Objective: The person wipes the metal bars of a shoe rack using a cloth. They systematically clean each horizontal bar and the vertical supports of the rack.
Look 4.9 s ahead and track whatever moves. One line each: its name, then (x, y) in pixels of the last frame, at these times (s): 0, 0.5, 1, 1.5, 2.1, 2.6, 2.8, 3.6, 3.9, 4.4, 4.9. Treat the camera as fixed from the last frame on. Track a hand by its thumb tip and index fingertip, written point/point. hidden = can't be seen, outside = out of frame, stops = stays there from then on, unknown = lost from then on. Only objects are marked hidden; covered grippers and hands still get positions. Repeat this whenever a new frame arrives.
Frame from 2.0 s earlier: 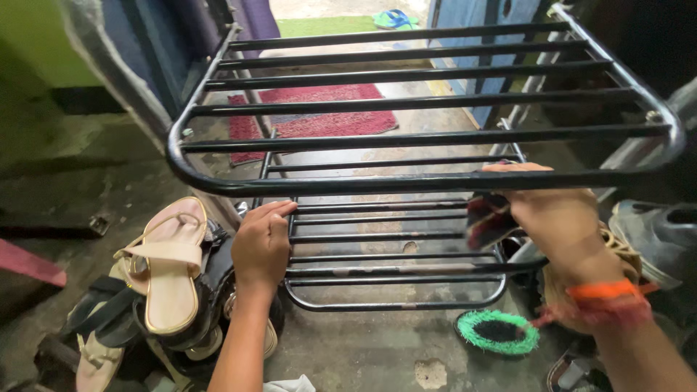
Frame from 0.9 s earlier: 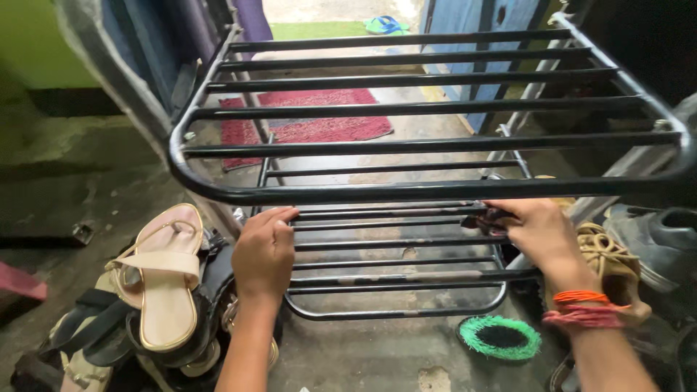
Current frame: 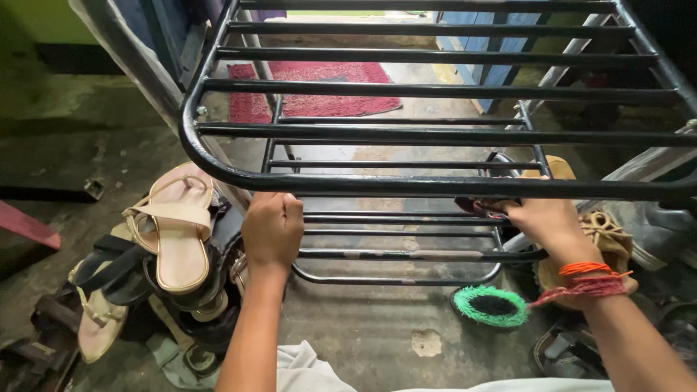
dark red and black cloth: (482, 207) (315, 208) (500, 222) (387, 216) (476, 205) (339, 208) (338, 210) (334, 220) (323, 228) (430, 227) (330, 219)
left hand: (290, 193)/(295, 199) (290, 211)/(300, 194) (315, 203)/(311, 197) (302, 167)/(260, 144) (302, 173)/(273, 144) (316, 188)/(290, 139) (307, 177)/(288, 139) (319, 188)/(299, 153) (312, 184)/(297, 161) (320, 188)/(304, 165) (309, 183)/(303, 169)
right hand: (496, 201)/(495, 186) (325, 216)/(317, 197) (514, 224)/(506, 201) (391, 216)/(385, 205) (475, 212)/(465, 190) (344, 210)/(342, 198) (301, 201)/(295, 195) (338, 209)/(335, 195) (322, 211)/(320, 204) (430, 198)/(425, 209) (337, 205)/(341, 207)

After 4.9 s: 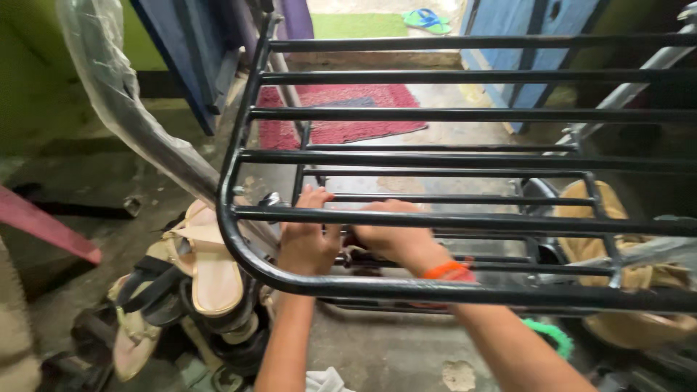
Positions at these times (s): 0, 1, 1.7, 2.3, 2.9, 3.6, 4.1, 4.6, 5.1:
dark red and black cloth: (354, 245) (431, 259) (344, 261) (464, 246) (432, 254) (491, 223) (546, 195) (353, 215) (441, 203)
left hand: (332, 210)/(326, 196) (324, 213)/(326, 197) (333, 210)/(325, 191) (329, 199)/(321, 180) (339, 215)/(322, 184) (333, 216)/(306, 183) (327, 207)/(295, 182) (319, 206)/(295, 188) (311, 208)/(289, 184)
right hand: (361, 231)/(364, 232) (414, 218)/(430, 232) (325, 213)/(334, 214) (442, 199)/(459, 215) (423, 217)/(428, 229) (335, 221)/(348, 232) (563, 164)/(546, 187) (357, 203)/(359, 184) (435, 207)/(432, 205)

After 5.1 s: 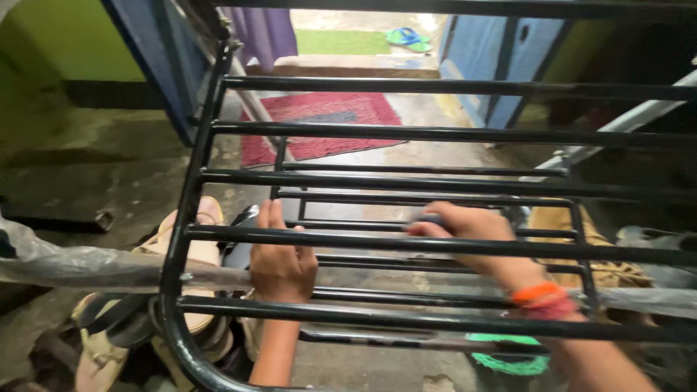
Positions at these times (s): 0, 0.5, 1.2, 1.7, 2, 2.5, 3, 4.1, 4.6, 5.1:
dark red and black cloth: (427, 223) (332, 224) (489, 239) (334, 230) (505, 236) (308, 227) (501, 230) hidden (418, 254) (367, 253)
left hand: (296, 225)/(274, 200) (299, 224)/(279, 199) (294, 228)/(280, 215) (292, 225)/(280, 206) (296, 225)/(283, 208) (296, 221)/(279, 200) (298, 226)/(273, 201) (300, 226)/(290, 210) (301, 224)/(284, 206) (298, 216)/(283, 198)
right hand: (421, 227)/(419, 225) (331, 235)/(334, 210) (478, 242)/(489, 232) (341, 235)/(337, 218) (502, 240)/(494, 221) (304, 231)/(308, 215) (499, 240)/(492, 220) (420, 242)/(414, 218) (419, 233)/(417, 222) (368, 219)/(374, 225)

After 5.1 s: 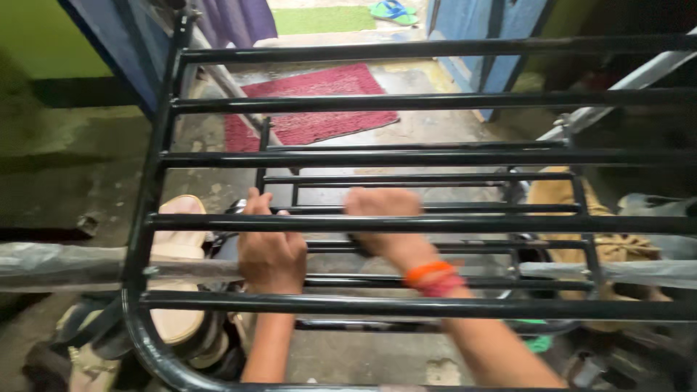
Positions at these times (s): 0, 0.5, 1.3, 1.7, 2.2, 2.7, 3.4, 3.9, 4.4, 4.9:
dark red and black cloth: (359, 243) (340, 251) (406, 220) (307, 247) (475, 227) (346, 248) (434, 240) (498, 234) (488, 234) (479, 234)
left hand: (282, 212)/(264, 193) (283, 222)/(249, 202) (265, 203)/(252, 203) (264, 193)/(245, 185) (271, 209)/(254, 195) (271, 215)/(259, 198) (280, 218)/(255, 201) (300, 219)/(261, 203) (286, 222)/(262, 204) (290, 221)/(267, 209)
right hand: (357, 207)/(365, 213) (323, 220)/(332, 220) (404, 193)/(414, 207) (298, 214)/(308, 217) (463, 197)/(466, 201) (340, 226)/(348, 223) (278, 237)/(286, 229) (482, 190)/(486, 201) (311, 228)/(317, 228) (459, 209)/(467, 214)

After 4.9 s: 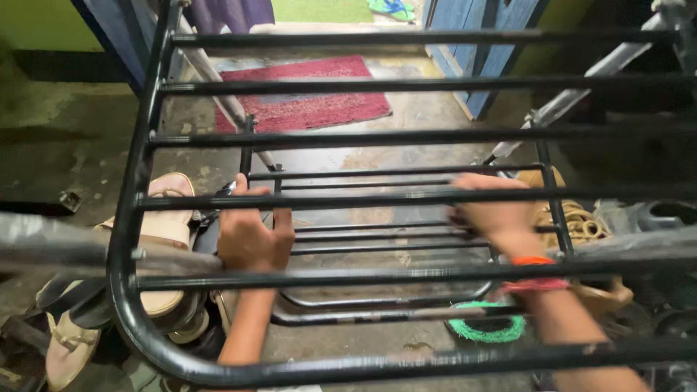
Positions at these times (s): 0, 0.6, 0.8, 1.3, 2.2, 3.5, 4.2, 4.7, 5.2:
dark red and black cloth: (461, 220) (450, 220) (461, 207) hidden hidden (490, 187) (315, 207) (385, 206) (378, 198)
left hand: (278, 198)/(255, 185) (271, 199)/(260, 193) (266, 198)/(259, 195) (267, 199)/(260, 197) (266, 202)/(264, 200) (262, 204)/(252, 187) (257, 206)/(240, 186) (259, 204)/(242, 190) (250, 198)/(243, 181)
right hand: (443, 195)/(451, 200) (444, 186)/(449, 190) (461, 180)/(464, 194) (338, 201)/(346, 206) (376, 192)/(374, 193) (483, 163)/(482, 165) (318, 178)/(325, 178) (381, 168)/(387, 176) (380, 182)/(391, 183)

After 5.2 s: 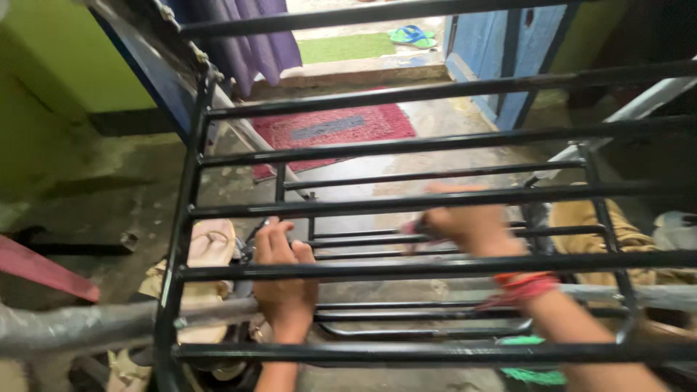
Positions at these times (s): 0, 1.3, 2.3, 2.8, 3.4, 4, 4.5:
dark red and black cloth: (419, 232) (515, 217) (524, 165) (492, 174) (500, 176) (509, 178) (306, 200)
left hand: (295, 243)/(288, 226) (305, 245)/(299, 237) (307, 245)/(299, 236) (311, 227)/(266, 197) (312, 209)/(273, 195) (294, 214)/(273, 197) (296, 215)/(278, 196)
right hand: (421, 216)/(432, 216) (513, 188)/(518, 195) (564, 125)/(557, 126) (501, 149)/(509, 159) (330, 185)/(339, 185) (498, 158)/(509, 167) (310, 188)/(322, 189)

